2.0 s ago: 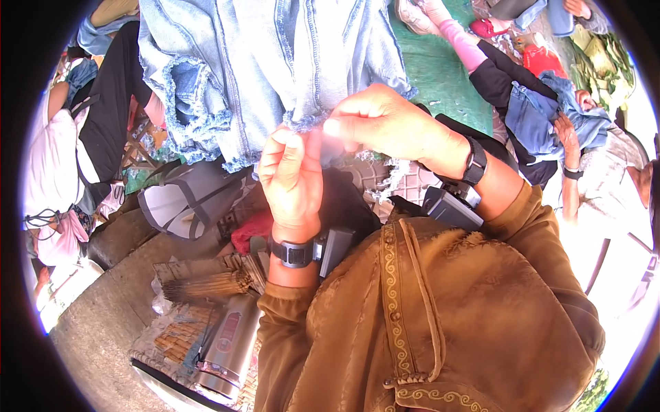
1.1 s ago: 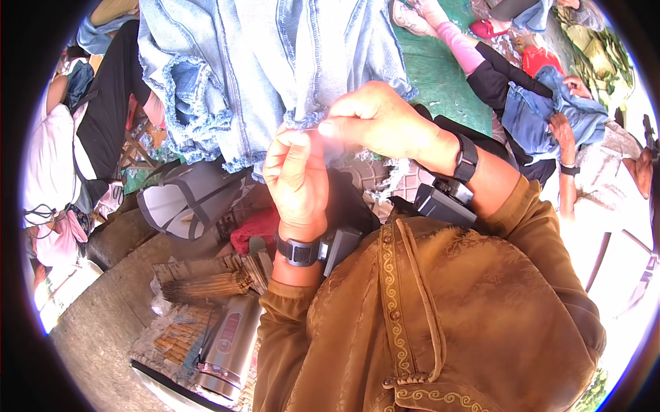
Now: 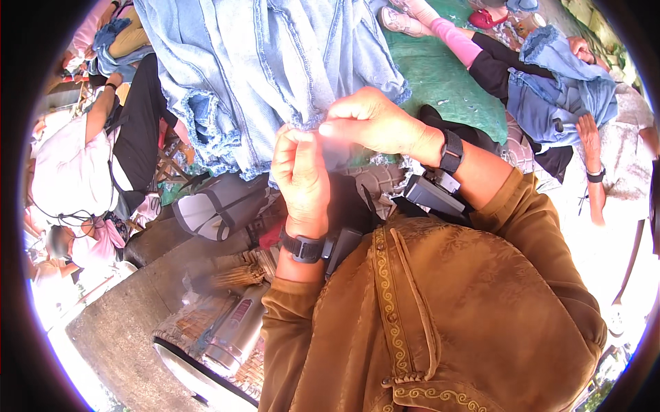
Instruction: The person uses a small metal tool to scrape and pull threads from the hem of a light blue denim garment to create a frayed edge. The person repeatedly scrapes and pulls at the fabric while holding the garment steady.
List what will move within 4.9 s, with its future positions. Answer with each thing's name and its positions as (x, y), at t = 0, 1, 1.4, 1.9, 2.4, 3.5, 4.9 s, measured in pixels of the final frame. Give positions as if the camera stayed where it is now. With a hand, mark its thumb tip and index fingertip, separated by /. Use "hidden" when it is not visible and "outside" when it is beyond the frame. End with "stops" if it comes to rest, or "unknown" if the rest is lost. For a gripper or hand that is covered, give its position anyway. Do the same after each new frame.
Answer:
light blue denim jeans: (284, 72) (280, 79) (291, 65) (286, 81) (278, 57) (262, 99) (248, 72)
small metal thread snips: hidden hidden hidden hidden hidden (307, 104) (351, 96)
left hand: (309, 135)/(309, 145) (309, 143)/(309, 144) (297, 139)/(290, 124) (304, 137)/(298, 127) (304, 139)/(295, 124) (215, 158)/(189, 164) (179, 152)/(182, 157)
right hand: (324, 133)/(342, 138) (329, 159)/(334, 161) (408, 212)/(410, 210) (401, 241)/(404, 239) (382, 183)/(387, 179) (290, 127)/(292, 120) (334, 107)/(341, 103)

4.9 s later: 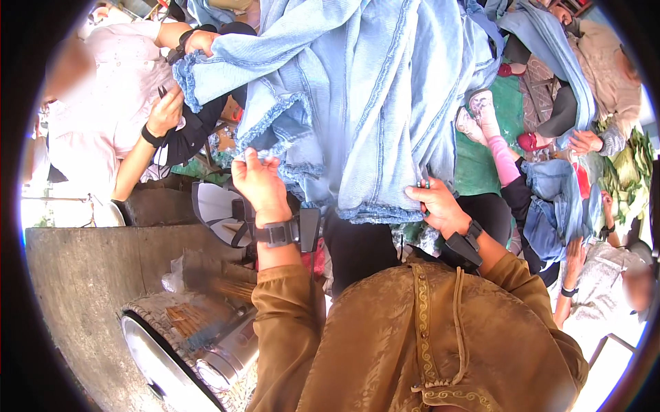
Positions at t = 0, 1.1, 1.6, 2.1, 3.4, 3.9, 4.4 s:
light blue denim jeans: (356, 118) (349, 102) (339, 107) (336, 121) (346, 121) (342, 120) (336, 115)
small metal thread snips: (424, 185) (433, 176) (439, 152) (393, 137) (394, 145) (390, 141) (386, 138)
left hand: (249, 147)/(249, 154) (348, 158)/(342, 155) (358, 162)/(356, 174) (299, 165)/(331, 150) (354, 169)/(350, 160) (361, 168)/(354, 165) (312, 167)/(322, 163)
right hand: (407, 188)/(413, 187) (418, 186)/(424, 184) (424, 160)/(427, 152) (375, 146)/(370, 134) (376, 162)/(384, 169) (389, 168)/(385, 140) (376, 147)/(377, 136)

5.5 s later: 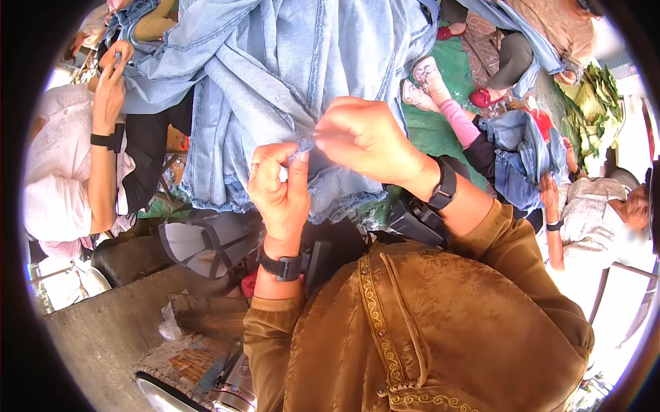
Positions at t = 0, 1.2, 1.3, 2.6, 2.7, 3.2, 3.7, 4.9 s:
light blue denim jeans: (284, 98) (289, 98) (289, 98) (294, 102) (294, 100) (297, 116) (289, 118) (287, 119)
small metal thread snips: hidden hidden hidden hidden (340, 137) (344, 162) (333, 139) (349, 78)
left hand: (303, 153)/(297, 151) (311, 155)/(304, 145) (309, 157)/(303, 146) (321, 163)/(318, 146) (313, 165)/(312, 152) (271, 177)/(265, 168) (284, 183)/(272, 172) (270, 171)/(270, 171)
right hand: (327, 146)/(325, 135) (324, 150)/(322, 139) (325, 147)/(323, 137) (333, 148)/(334, 147) (335, 145)/(336, 142) (335, 176)/(351, 188) (311, 153)/(322, 162) (324, 89)/(328, 109)

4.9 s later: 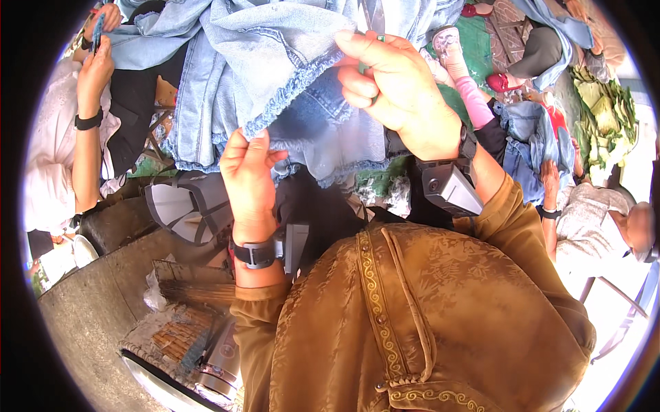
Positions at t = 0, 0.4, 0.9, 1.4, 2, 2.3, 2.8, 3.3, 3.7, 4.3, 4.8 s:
light blue denim jeans: (289, 72) (284, 71) (277, 55) (281, 52) (279, 51) (271, 56) (264, 75) (267, 82) (276, 93) (260, 86) (255, 88)
small metal thread snips: (371, 31) (356, 45) (340, 61) (344, 66) (349, 72) (350, 70) (351, 67) (343, 99) (338, 118) (272, 125) (329, 75)
left hand: (263, 131)/(263, 132) (226, 119)/(234, 120) (234, 106)/(221, 85) (241, 77)/(246, 85) (212, 93)/(221, 90) (209, 116)/(194, 107) (291, 143)/(281, 144) (319, 159)/(312, 151) (278, 146)/(280, 142) (296, 132)/(285, 123) (252, 122)/(263, 127)
right hand: (339, 39)/(341, 64) (304, 142)/(302, 119) (317, 86)/(316, 86) (325, 107)/(323, 102) (335, 85)/(329, 71) (318, 84)/(313, 76) (316, 90)/(313, 73) (299, 145)/(297, 119) (326, 125)/(328, 121) (281, 124)/(275, 112) (296, 100)/(307, 106)

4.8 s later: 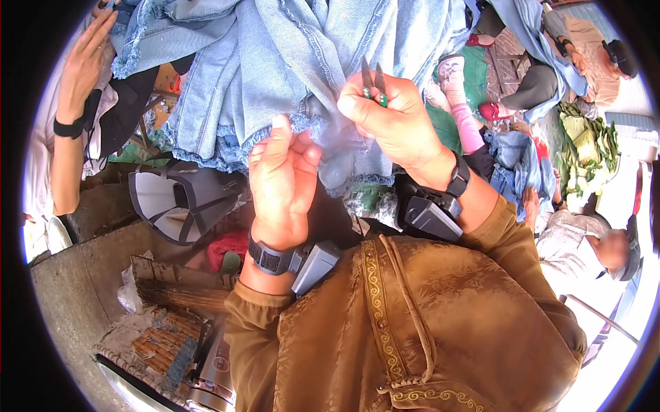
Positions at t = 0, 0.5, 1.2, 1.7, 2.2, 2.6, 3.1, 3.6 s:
light blue denim jeans: (289, 82) (297, 73) (288, 78) (298, 76) (306, 65) (308, 65) (302, 69) (311, 64)
small metal thread snips: (374, 85) (348, 112) (362, 98) (322, 107) (341, 81) (349, 73) (342, 78) hidden
left hand: (278, 118)/(290, 124) (285, 120)/(291, 129) (280, 127)/(289, 135) (298, 141)/(277, 115) (314, 122)/(308, 110) (319, 127)/(316, 113) (309, 127)/(299, 116) (315, 124)/(306, 125)
right hand: (338, 104)/(344, 111) (353, 132)/(358, 98) (333, 138)/(336, 94) (303, 127)/(306, 127) (322, 98)/(324, 105) (326, 90)/(329, 101) (341, 91)/(339, 91) (349, 131)/(346, 128)

